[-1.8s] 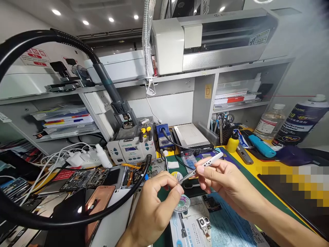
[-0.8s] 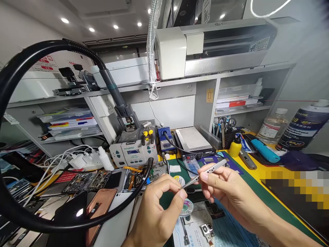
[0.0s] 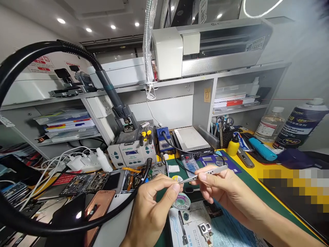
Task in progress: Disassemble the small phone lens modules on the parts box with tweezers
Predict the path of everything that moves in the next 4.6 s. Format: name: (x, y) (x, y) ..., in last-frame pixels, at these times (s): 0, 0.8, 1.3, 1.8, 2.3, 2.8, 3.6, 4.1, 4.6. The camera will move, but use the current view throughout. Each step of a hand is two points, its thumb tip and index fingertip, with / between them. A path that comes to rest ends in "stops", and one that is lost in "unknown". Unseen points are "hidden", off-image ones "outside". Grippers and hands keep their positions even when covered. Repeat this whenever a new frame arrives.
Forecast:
silver metal tweezers: (204, 175) (204, 197) (211, 193) (210, 205) (210, 198) (209, 193) (213, 193) (209, 201) (206, 205)
round desoldering wick spool: (181, 202) (185, 218) (183, 195) (184, 192) (189, 209) (187, 208) (189, 202) (189, 198) (191, 201)
left hand: (179, 184)/(185, 194) (189, 196)/(191, 203) (190, 191)/(190, 192) (190, 194)/(194, 189) (197, 207)/(196, 208) (198, 201)/(197, 213) (197, 199)/(198, 200) (196, 205)/(201, 195) (197, 209)/(203, 200)
right hand: (198, 173)/(197, 178) (201, 206)/(215, 223) (208, 200)/(212, 216) (210, 211)/(201, 211) (209, 202)/(204, 209) (201, 195)/(207, 214) (209, 197)/(206, 202) (219, 203)/(211, 208) (219, 203)/(208, 205)

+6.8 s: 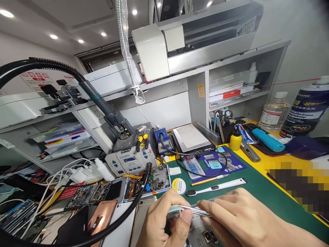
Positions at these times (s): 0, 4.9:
round desoldering wick spool: (176, 211) (161, 216)
left hand: (187, 210)/(189, 215) (161, 216)/(165, 195)

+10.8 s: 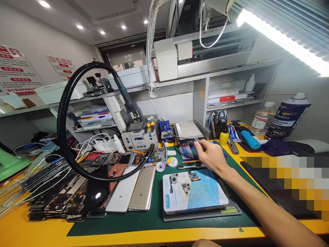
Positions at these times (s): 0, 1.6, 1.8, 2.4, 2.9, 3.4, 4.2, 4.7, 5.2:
right hand: (194, 145)/(196, 144) (201, 142)/(199, 131) (203, 143)/(198, 131) (202, 143)/(198, 134) stops

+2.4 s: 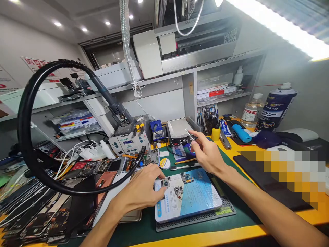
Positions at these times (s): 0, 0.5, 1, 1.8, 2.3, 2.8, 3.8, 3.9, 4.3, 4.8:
silver metal tweezers: (191, 137) (190, 136) (191, 136) (190, 137) (190, 137) (190, 138) (187, 166) (186, 166) (186, 167) (200, 165)
lens module with long black flex cable: (166, 183) (166, 182) (165, 182) (163, 183) (162, 184) (160, 183) stops
square lens module with copper edge: (187, 178) (187, 178) (187, 178) (187, 178) (187, 178) (187, 178) (186, 177) (186, 177) (189, 177) (197, 174)
left hand: (167, 186)/(163, 181) (167, 185)/(163, 180) (166, 184)/(160, 180) (163, 184)/(157, 184) (162, 184)/(156, 189) (161, 183)/(155, 190) (153, 188)/(159, 174) (154, 187)/(159, 173) (154, 185)/(159, 173) (152, 184)/(157, 171)
right hand: (193, 142)/(188, 133) (193, 142)/(188, 133) (193, 142)/(188, 133) (192, 143)/(187, 134) (192, 143)/(187, 134) (191, 144)/(187, 135) (191, 180)/(193, 178) (191, 179)/(191, 177) (196, 179)/(195, 178) (204, 176)/(202, 175)

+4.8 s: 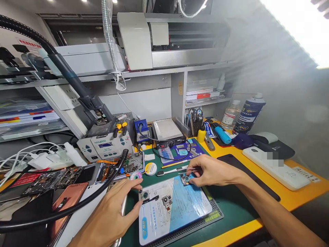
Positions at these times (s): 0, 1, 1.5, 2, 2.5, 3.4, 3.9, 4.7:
silver metal tweezers: (189, 169) (195, 168) (194, 169) (198, 165) (197, 166) (197, 164) (197, 165) (194, 169)
right hand: (194, 181)/(191, 179) (197, 179)/(193, 177) (197, 181)/(192, 179) (202, 176)/(196, 175) (198, 176)/(193, 174) (194, 173)/(191, 172) (194, 176)/(193, 176) (196, 180)/(204, 180)

